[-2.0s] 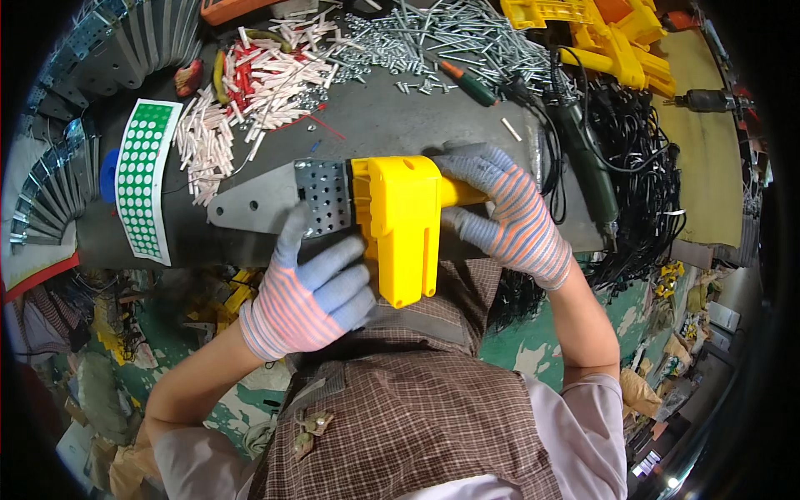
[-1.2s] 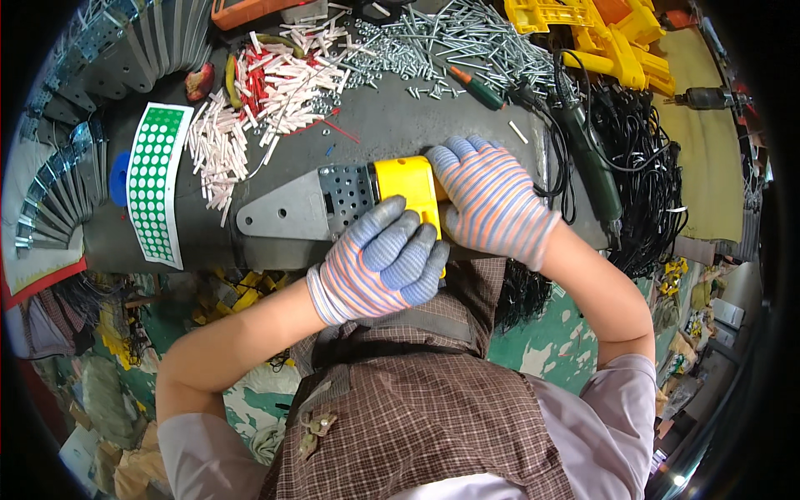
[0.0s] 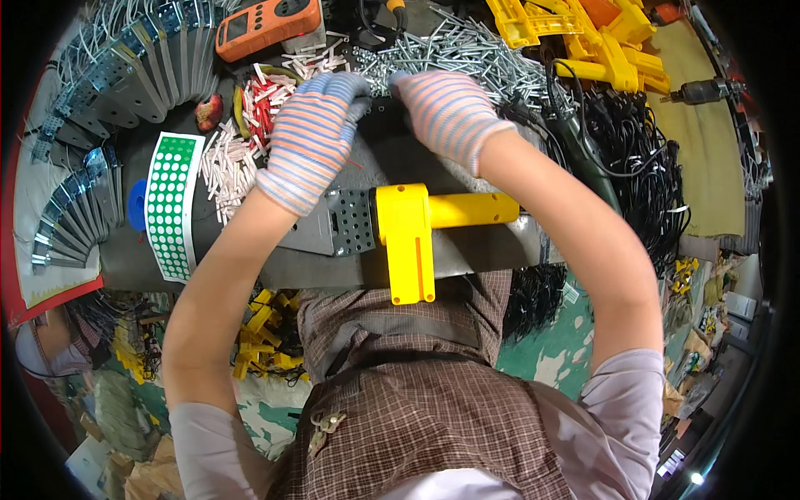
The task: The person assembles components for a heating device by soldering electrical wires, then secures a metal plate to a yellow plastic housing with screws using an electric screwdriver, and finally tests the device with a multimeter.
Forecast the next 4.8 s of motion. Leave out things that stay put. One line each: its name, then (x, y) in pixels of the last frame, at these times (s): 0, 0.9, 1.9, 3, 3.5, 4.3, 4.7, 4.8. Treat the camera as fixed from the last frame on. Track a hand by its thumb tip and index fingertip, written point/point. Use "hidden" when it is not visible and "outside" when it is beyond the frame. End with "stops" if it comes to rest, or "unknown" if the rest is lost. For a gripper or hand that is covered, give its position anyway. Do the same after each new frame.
left hand: (362, 111)/(363, 94) (392, 310)/(404, 293) (416, 300)/(422, 272) (412, 300)/(431, 257) (419, 309)/(429, 261) (408, 198)/(406, 165) (418, 121)/(415, 103) (419, 119)/(420, 103)
right hand: (409, 110)/(407, 98) (442, 308)/(444, 293) (411, 200)/(423, 175) (432, 329)/(431, 315) (452, 317)/(444, 301) (453, 126)/(445, 116) (504, 132)/(500, 120) (525, 190)/(526, 175)

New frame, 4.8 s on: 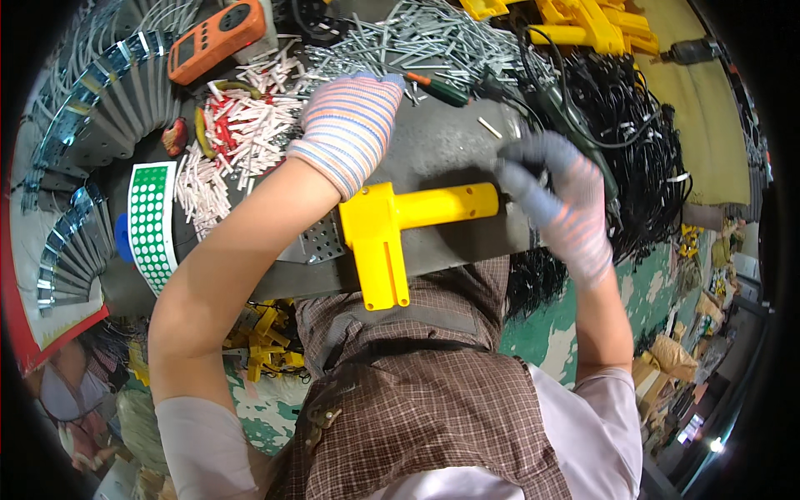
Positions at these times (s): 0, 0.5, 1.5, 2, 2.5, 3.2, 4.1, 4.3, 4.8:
yellow heating tool with metal plate: (370, 217) (397, 235) (382, 227) (382, 227) (382, 227) (380, 237) (364, 246) (365, 243) (373, 235)
left hand: (386, 109)/(385, 92) (459, 170)/(461, 154) (437, 192)/(433, 160) (413, 61)/(402, 44) (410, 75)/(416, 38) (415, 178)/(429, 164) (410, 206)/(392, 191) (412, 203)/(393, 194) (420, 239)/(427, 197)
right hand: (503, 177)/(503, 159) (474, 227)/(489, 214) (477, 56)/(469, 44) (491, 75)/(483, 56) (465, 64)/(458, 53) (432, 256)/(432, 239) (424, 253)/(428, 241) (417, 248)/(409, 235) (586, 178)/(596, 161)

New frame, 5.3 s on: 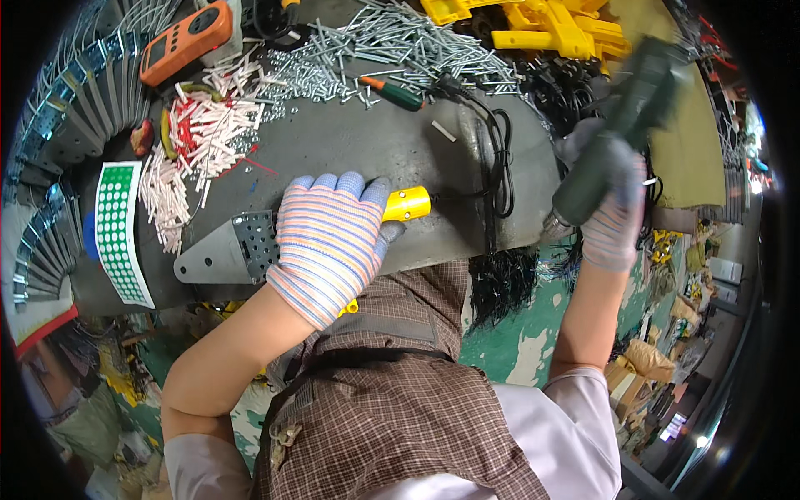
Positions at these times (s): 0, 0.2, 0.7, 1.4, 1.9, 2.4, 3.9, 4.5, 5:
yellow heating tool with metal plate: (319, 231) (322, 229) (334, 232) (332, 232) (333, 232) (330, 230) (311, 200) (321, 208) (311, 210)
dark green electric screwdriver: (619, 135) (606, 166) (577, 188) (585, 240) (543, 226) (571, 249) hidden (578, 275) (514, 355)
left hand: (389, 229)/(382, 186) (384, 231)/(378, 187) (391, 234)/(383, 188) (394, 225)/(383, 184) (401, 227)/(388, 192) (392, 224)/(395, 165) (405, 240)/(388, 216) (315, 235)/(296, 168) (315, 238)/(288, 172)
right hand: (610, 141)/(589, 105) (622, 151)/(565, 135) (459, 184)/(489, 92) (541, 230)/(523, 124) (481, 280)/(466, 143) (464, 257)/(488, 160) outside (615, 387)/(570, 108) (440, 433)/(400, 305)

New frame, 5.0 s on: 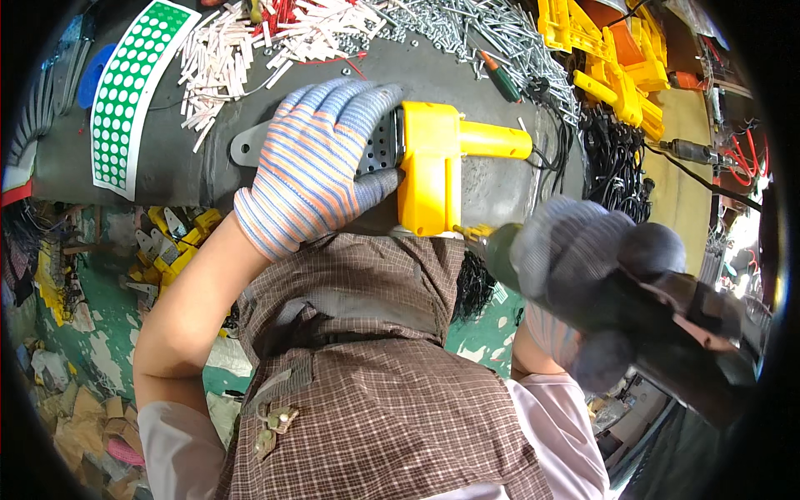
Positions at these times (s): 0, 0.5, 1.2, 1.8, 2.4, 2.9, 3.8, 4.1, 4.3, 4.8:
yellow heating tool with metal plate: (425, 140) (426, 138) (437, 144) (436, 143) (424, 155) (402, 169) (406, 174) stops
dark green electric screwdriver: (619, 312) (602, 301) (559, 355) (536, 338) (667, 231) (572, 212) (567, 207) (571, 214) (566, 213) (565, 208)
left hand: (383, 174)/(400, 94) (387, 170)/(398, 101) (398, 171)/(410, 103) (398, 171)/(410, 102) (384, 188)/(393, 108) (365, 206)/(382, 123) (362, 201)/(388, 127) (359, 202)/(388, 129) (360, 206)/(390, 133) (366, 210)/(384, 134)
right hand: (585, 374)/(614, 242) (598, 384)/(644, 256) (525, 449)/(637, 287) (505, 370)/(584, 218) (741, 262)/(724, 127) (635, 215)/(613, 187) (616, 193)/(599, 183) (624, 209)/(609, 188) (619, 206)/(605, 199) (617, 199)/(604, 188)

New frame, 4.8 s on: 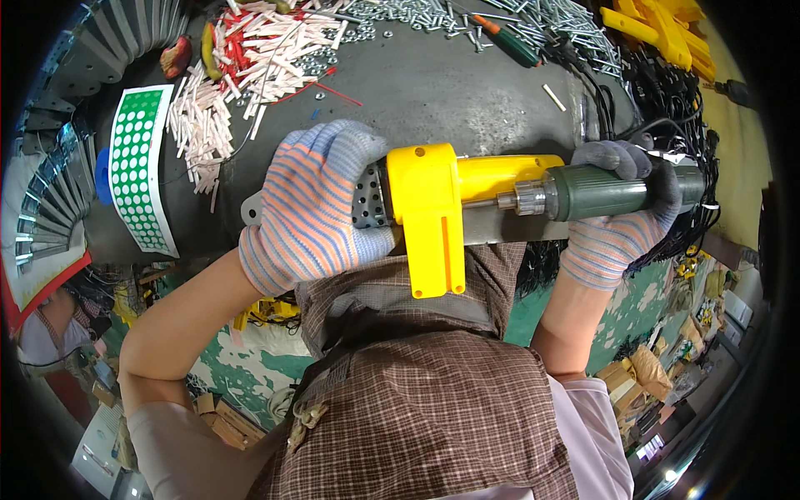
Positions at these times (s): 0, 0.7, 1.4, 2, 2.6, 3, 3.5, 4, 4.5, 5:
yellow heating tool with metal plate: (420, 185) (414, 187) (425, 185) (428, 180) stops
dark green electric screwdriver: (612, 191) (614, 159) (611, 152) (610, 164) (614, 163) (610, 162) (615, 168) stops
left hand: (385, 229)/(381, 149) (376, 226)/(377, 153) (391, 223)/(392, 141) (373, 35)/(368, 25) (378, 33)/(374, 26) (370, 37)/(364, 22) (375, 173)/(362, 159) (390, 181)/(377, 169) (385, 179)/(382, 156) (381, 175)/(381, 152)
right hand: (674, 177)/(657, 163) (674, 142)/(658, 132) (666, 135)/(630, 99) (674, 160)/(631, 120) (675, 158)/(638, 129) (673, 156)/(636, 125) (681, 162)/(637, 116) (675, 173)/(655, 148) (670, 170)/(654, 142) (676, 169)/(656, 135)

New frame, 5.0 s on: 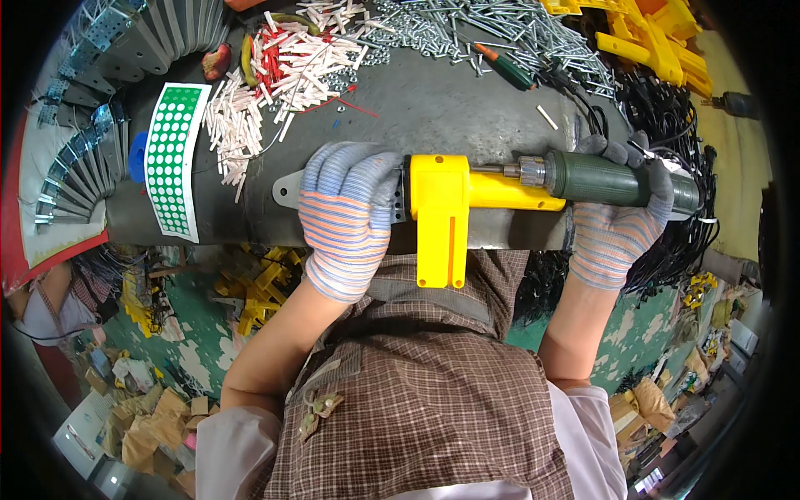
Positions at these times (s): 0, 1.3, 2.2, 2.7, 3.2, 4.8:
yellow heating tool with metal plate: (435, 190) (430, 186) (436, 186) (439, 188) (437, 188) (363, 180)
dark green electric screwdriver: (609, 181) (599, 217) (604, 218) (607, 221) (607, 221) hidden
left hand: (390, 178)/(390, 158) (333, 111)/(325, 95) (394, 220)/(384, 209) (398, 221)/(392, 211) (395, 220)/(399, 197) (340, 243)/(340, 216)
right hand: (664, 174)/(645, 145) (652, 207)/(632, 171) (658, 208)/(637, 175) (661, 217)/(644, 192) (657, 214)/(642, 190) outside

